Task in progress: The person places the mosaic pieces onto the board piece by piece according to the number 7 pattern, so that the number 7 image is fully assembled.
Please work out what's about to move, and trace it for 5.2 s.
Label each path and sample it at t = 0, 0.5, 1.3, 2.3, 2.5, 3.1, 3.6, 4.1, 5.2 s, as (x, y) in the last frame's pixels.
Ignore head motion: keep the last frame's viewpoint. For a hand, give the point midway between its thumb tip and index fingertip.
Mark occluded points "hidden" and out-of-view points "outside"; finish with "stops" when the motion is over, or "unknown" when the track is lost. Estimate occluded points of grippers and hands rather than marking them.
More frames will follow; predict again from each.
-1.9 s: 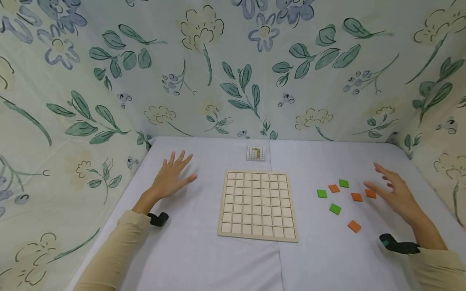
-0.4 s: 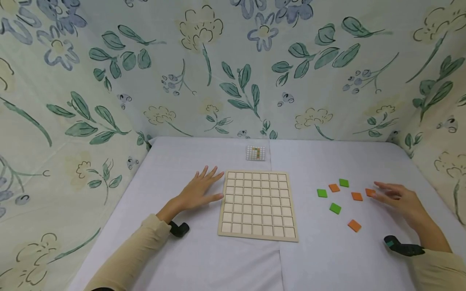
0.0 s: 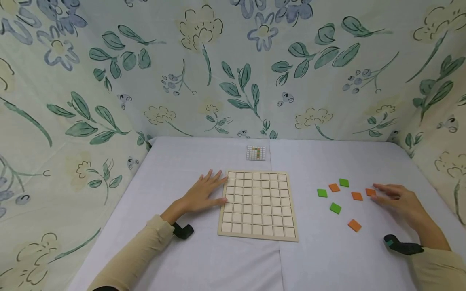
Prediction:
orange square tile: (371, 192) (371, 192) (370, 192) (362, 181) (357, 179) (342, 179) (324, 181) (304, 178) (264, 177)
right hand: (379, 191) (379, 193) (378, 194) (369, 183) (364, 182) (350, 182) (332, 183) (311, 181) (269, 180)

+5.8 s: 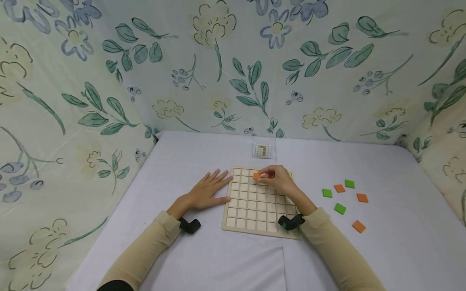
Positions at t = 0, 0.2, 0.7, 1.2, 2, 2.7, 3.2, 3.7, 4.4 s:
right hand: (261, 177) (260, 178) (258, 180) (258, 180) (273, 175) (311, 177) (336, 183) (337, 191) (335, 195)

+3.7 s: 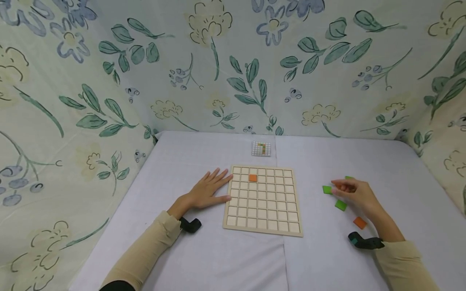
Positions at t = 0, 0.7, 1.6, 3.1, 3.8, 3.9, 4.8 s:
green square tile: (328, 189) (328, 190) (326, 183) (278, 173) (265, 176) (265, 177) (262, 179)
right hand: (337, 188) (335, 192) (334, 185) (286, 174) (271, 178) (271, 178) (267, 179)

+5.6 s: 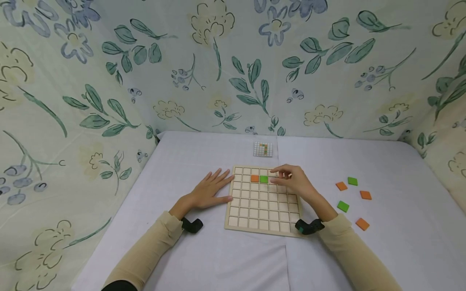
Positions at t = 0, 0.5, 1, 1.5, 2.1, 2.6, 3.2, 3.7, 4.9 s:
orange square tile: (363, 224) (363, 224) (363, 224) (363, 224) (363, 224) (363, 224) (363, 223) (364, 224) (334, 196)
right hand: (275, 176) (295, 181) (326, 189) (358, 203) (373, 218) (373, 224) (374, 227) (375, 226) (342, 200)

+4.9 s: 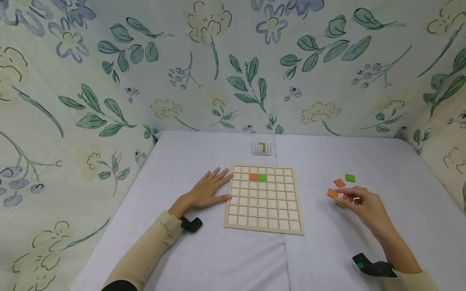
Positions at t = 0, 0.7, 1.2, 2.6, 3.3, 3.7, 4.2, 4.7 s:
orange square tile: (333, 193) (298, 181) (285, 177) (271, 178) stops
right hand: (341, 197) (305, 183) (291, 179) (277, 178) (279, 178) (290, 173) (316, 176) (344, 192)

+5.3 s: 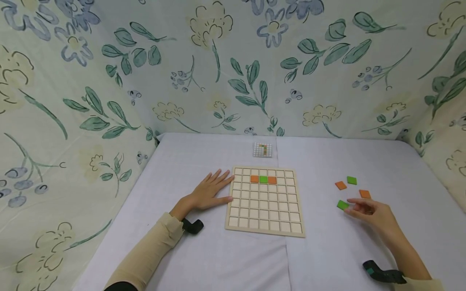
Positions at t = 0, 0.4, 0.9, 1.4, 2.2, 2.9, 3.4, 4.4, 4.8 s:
green square tile: (343, 205) (343, 205) (343, 205) (343, 205) (337, 197) (318, 189) (299, 184) (276, 185) (274, 187)
right hand: (352, 206) (352, 209) (352, 209) (352, 209) (345, 200) (325, 191) (307, 185) (283, 186) (280, 188)

